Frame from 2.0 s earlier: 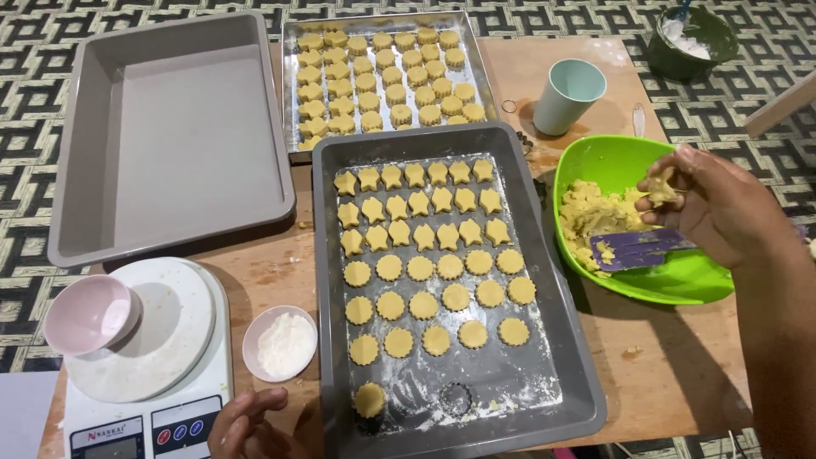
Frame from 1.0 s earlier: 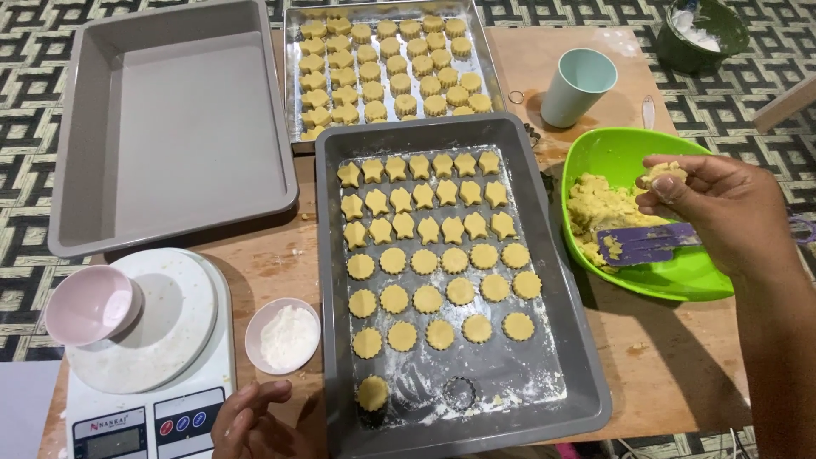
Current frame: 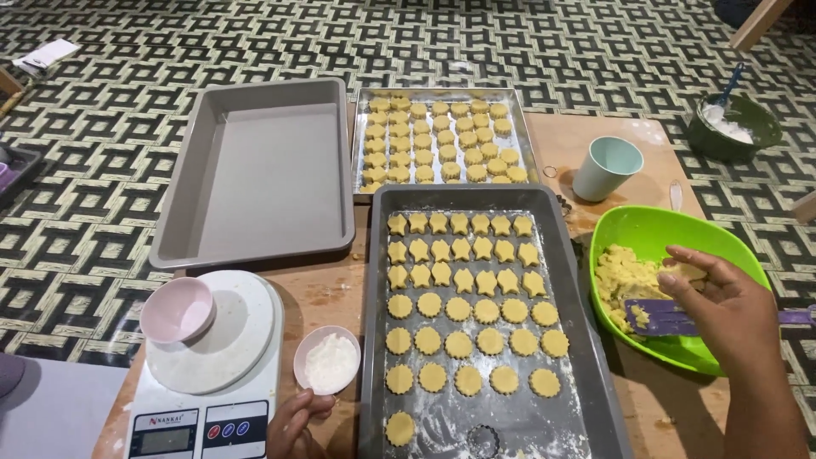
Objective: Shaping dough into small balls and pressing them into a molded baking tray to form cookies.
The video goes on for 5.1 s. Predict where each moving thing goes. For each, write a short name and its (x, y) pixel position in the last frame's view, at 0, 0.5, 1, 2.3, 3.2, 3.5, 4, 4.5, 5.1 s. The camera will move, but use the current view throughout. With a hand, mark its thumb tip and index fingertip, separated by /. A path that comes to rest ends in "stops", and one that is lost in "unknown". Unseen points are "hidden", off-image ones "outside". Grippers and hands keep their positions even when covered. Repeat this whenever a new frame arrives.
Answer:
small piece of yellow dough: (683, 273) (687, 283) (686, 279) (697, 274) (668, 292) (520, 425) (484, 441) stops
left hand: (300, 427)/(304, 402) (313, 425)/(297, 410) (314, 453)/(295, 413) (299, 431)/(290, 415) outside/(354, 422) outside/(460, 442) outside/(471, 447) outside/(473, 445) outside/(476, 447)
right hand: (664, 278)/(670, 253) (661, 281)/(666, 262) (675, 275)/(680, 271) (701, 266)/(704, 238) (686, 296)/(676, 251) (535, 425)/(505, 371) (491, 454)/(478, 423) outside/(484, 442) (521, 450)/(488, 426)

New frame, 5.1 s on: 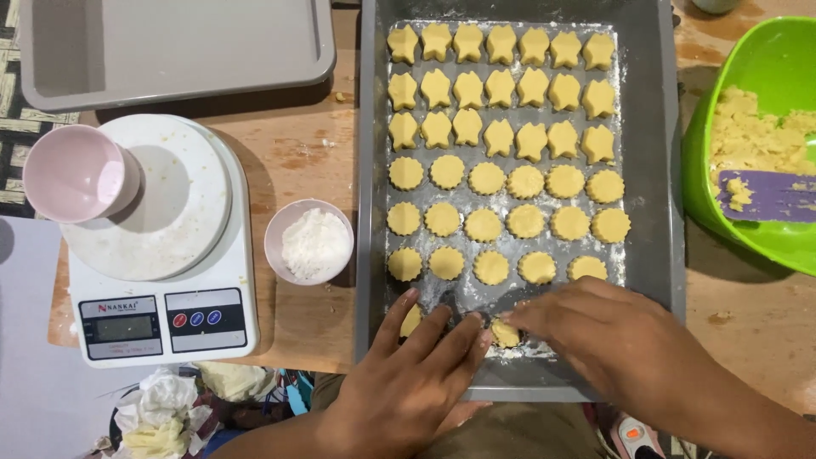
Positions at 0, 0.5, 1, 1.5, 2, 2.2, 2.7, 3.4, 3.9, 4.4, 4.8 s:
right hand: (543, 346)/(504, 318) (565, 362)/(509, 334) (569, 359)/(515, 331) (553, 359)/(507, 337) (564, 355)/(502, 328) (565, 350)/(502, 330) (571, 352)/(512, 329) (559, 351)/(498, 338) (564, 351)/(510, 330) (567, 365)/(511, 333) (563, 362)/(504, 330)

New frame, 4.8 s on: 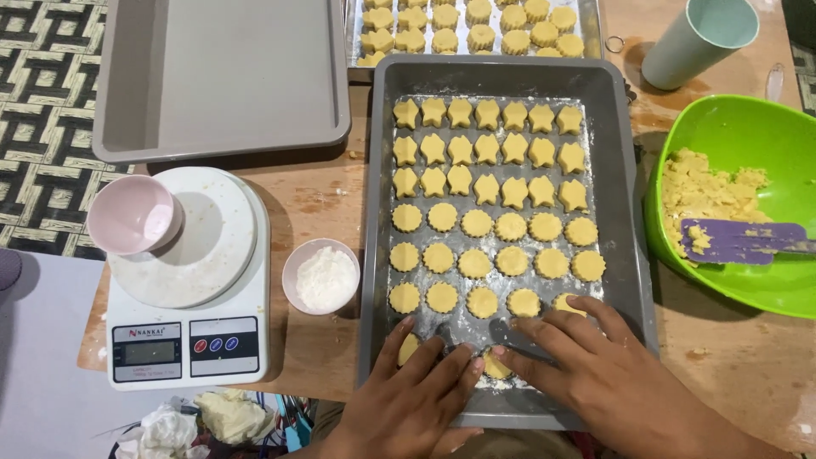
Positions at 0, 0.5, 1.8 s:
right hand: (553, 386)/(497, 353) (542, 385)/(492, 359) (781, 194)/(772, 158)

